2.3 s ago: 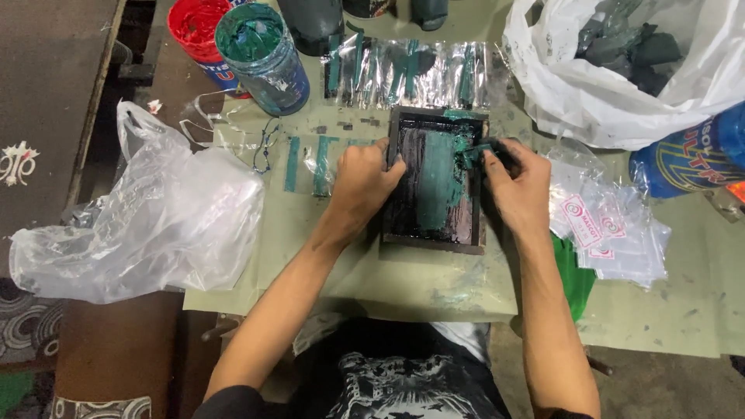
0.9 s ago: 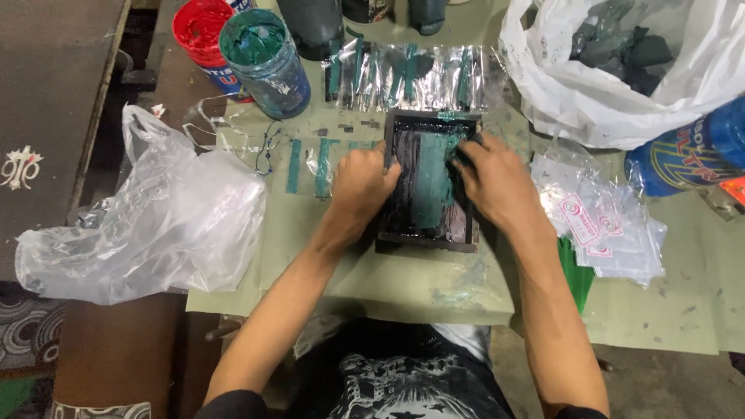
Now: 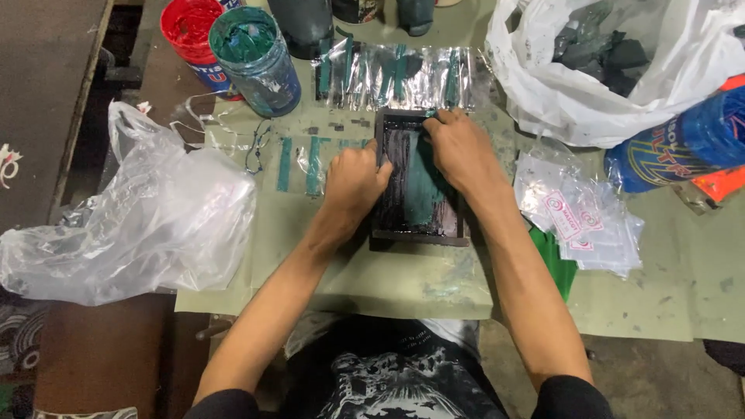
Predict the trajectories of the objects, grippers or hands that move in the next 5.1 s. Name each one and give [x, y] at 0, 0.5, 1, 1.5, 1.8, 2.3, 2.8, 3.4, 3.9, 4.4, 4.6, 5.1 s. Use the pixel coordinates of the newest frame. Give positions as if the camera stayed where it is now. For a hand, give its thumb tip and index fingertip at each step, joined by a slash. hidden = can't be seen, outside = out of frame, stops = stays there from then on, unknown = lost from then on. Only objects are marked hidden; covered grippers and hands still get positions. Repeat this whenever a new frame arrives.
dark wooden screen-printing frame: [419, 178] [416, 179] [417, 181] [415, 179] [418, 181] [414, 181] [416, 179] [419, 183] [420, 181] [421, 178] [422, 177] [473, 158]
small ink-covered squeegee: [428, 126] [421, 163] [424, 129] [420, 184] [423, 130] [417, 160] [439, 193] [456, 183] [459, 183] [459, 182] [462, 180] [517, 166]
clear plastic sheet with green stripes: [322, 166] [322, 166] [322, 166] [322, 166] [322, 166] [322, 166] [322, 166] [322, 166] [356, 164] [358, 166] [358, 165] [376, 170]
left hand: [385, 166]/[372, 147] [385, 166]/[373, 152] [386, 167]/[374, 153] [386, 166]/[372, 151] [385, 166]/[373, 151] [383, 166]/[370, 150] [387, 166]/[372, 150] [359, 134]/[344, 133] [344, 155]/[341, 123] [346, 164]/[345, 130] stops
right hand: [436, 136]/[430, 132] [435, 168]/[422, 163] [434, 135]/[420, 133] [431, 189]/[417, 186] [431, 136]/[420, 137] [430, 165]/[419, 167] [446, 206]/[438, 196] [469, 177]/[472, 165] [465, 196]/[485, 180] [459, 201]/[470, 199] [468, 193]/[477, 188] [525, 189]/[528, 175]

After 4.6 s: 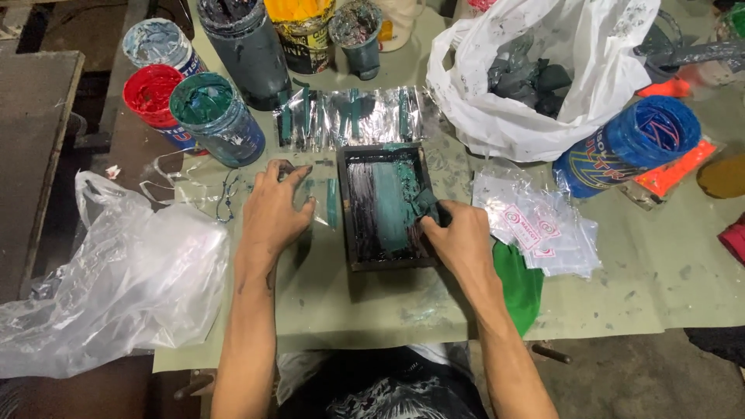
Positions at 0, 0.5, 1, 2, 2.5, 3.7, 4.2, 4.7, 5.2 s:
dark wooden screen-printing frame: [388, 206] [432, 183] [481, 165] [380, 295] stops
small ink-covered squeegee: [425, 205] [472, 186] [522, 177] [388, 255] stops
clear plastic sheet with green stripes: [326, 201] [340, 207] [340, 206] [340, 209] [344, 208] [363, 106] [365, 105] [363, 108] [360, 115]
left hand: [311, 203]/[306, 173] [309, 202]/[307, 172] [301, 190]/[302, 169] [298, 193]/[303, 170] [296, 187]/[302, 155] [286, 87]/[304, 86] [283, 90]/[302, 84] [304, 76]/[318, 48] [349, 58]/[351, 44]
right hand: [428, 217]/[436, 211] [478, 208]/[480, 195] [524, 198]/[540, 184] [414, 211]/[402, 198] [418, 185]/[407, 155] [443, 85]/[426, 64] [441, 85]/[421, 71] [420, 103]/[422, 100] [388, 85]/[388, 70]

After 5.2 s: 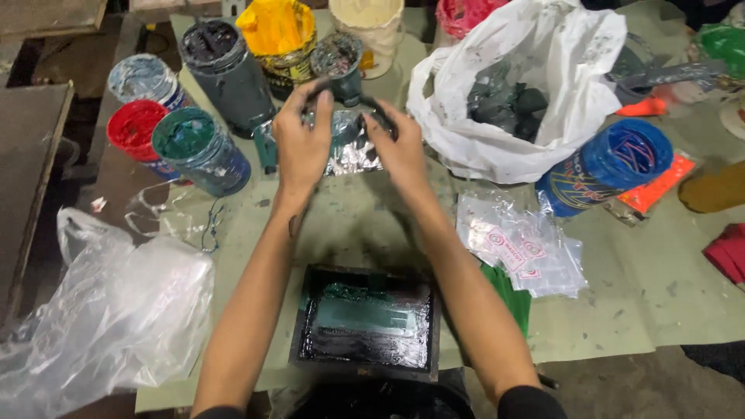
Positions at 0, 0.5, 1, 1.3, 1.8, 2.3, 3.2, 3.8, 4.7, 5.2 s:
plain clear plastic sheet: hidden hidden hidden hidden [509, 232] [521, 184] [512, 220] [496, 214] [504, 166] [413, 155]
left hand: [324, 94]/[327, 79] [361, 127]/[370, 146] [461, 200]/[455, 197] [480, 209]/[475, 194] [488, 219]/[487, 174] [496, 151]/[497, 117] [501, 220]/[490, 179] [468, 216]/[474, 205] [487, 138]/[500, 114] [382, 123]/[386, 95]
right hand: [366, 116]/[366, 101] [406, 153]/[401, 139] [507, 178]/[505, 169] [570, 193]/[559, 188] [575, 218]/[573, 206] [600, 256]/[631, 260] [545, 228]/[551, 214] [533, 214]/[534, 202] [554, 204]/[546, 187] [458, 171]/[464, 155]

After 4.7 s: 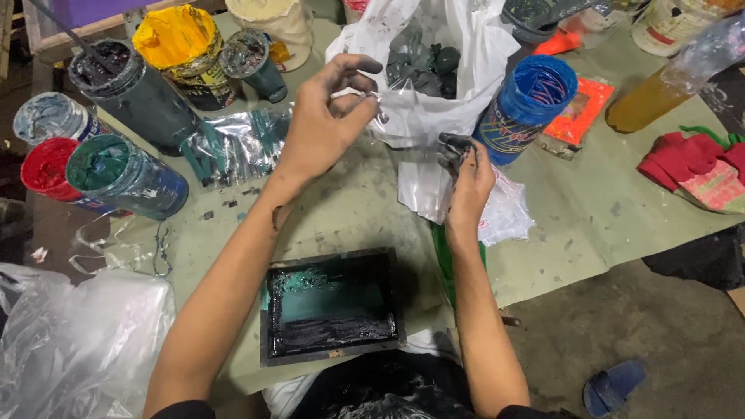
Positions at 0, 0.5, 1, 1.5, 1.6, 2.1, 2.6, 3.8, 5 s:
plain clear plastic sheet: [410, 126] [321, 135] [274, 147] [272, 157] [279, 153] [296, 159] [282, 204] [263, 222] [273, 227]
left hand: [373, 100]/[379, 74] [264, 107]/[262, 78] [232, 141]/[227, 116] [240, 179]/[234, 123] [243, 191]/[232, 128] [228, 192]/[194, 132] [221, 211]/[206, 173] [189, 206]/[181, 191] [234, 213]/[234, 204]
right hand: [472, 153]/[465, 139] [378, 141]/[387, 126] [339, 96]/[305, 109] [351, 72]/[334, 49] [368, 60]/[349, 35] [396, 81]/[412, 51] [341, 140]/[339, 142] [320, 167]/[314, 163] [322, 188]/[310, 185]

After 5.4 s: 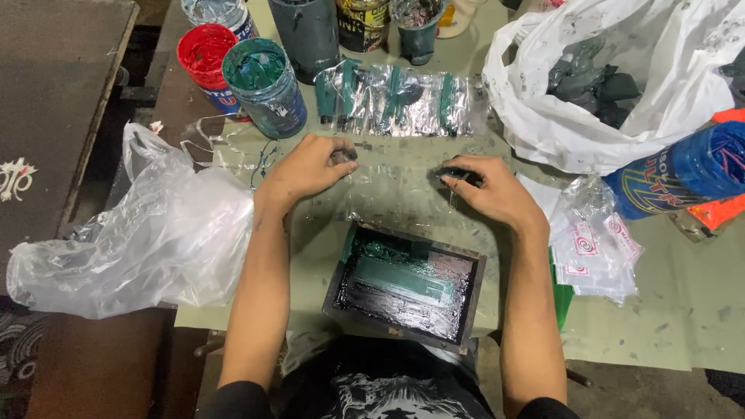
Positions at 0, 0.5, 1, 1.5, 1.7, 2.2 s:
dark wooden screen-printing frame: [405, 285] [405, 285] [403, 284] [412, 266] [415, 180] [407, 126]
small ink-covered squeegee: [419, 248] [419, 248] [419, 248] [439, 231] [461, 169] [448, 127]
plain clear plastic sheet: [392, 192] [386, 194] [387, 194] [373, 187] stops
left hand: [357, 165]/[351, 154] [350, 159]/[345, 151] [349, 159]/[345, 150] [332, 108]/[336, 106] [295, 87]/[312, 84] [368, 122]/[348, 97]
right hand: [448, 178]/[437, 175] [442, 196]/[426, 194] [444, 260]/[437, 240] [451, 253]/[447, 239] [479, 188]/[489, 198] [458, 149]/[458, 146]

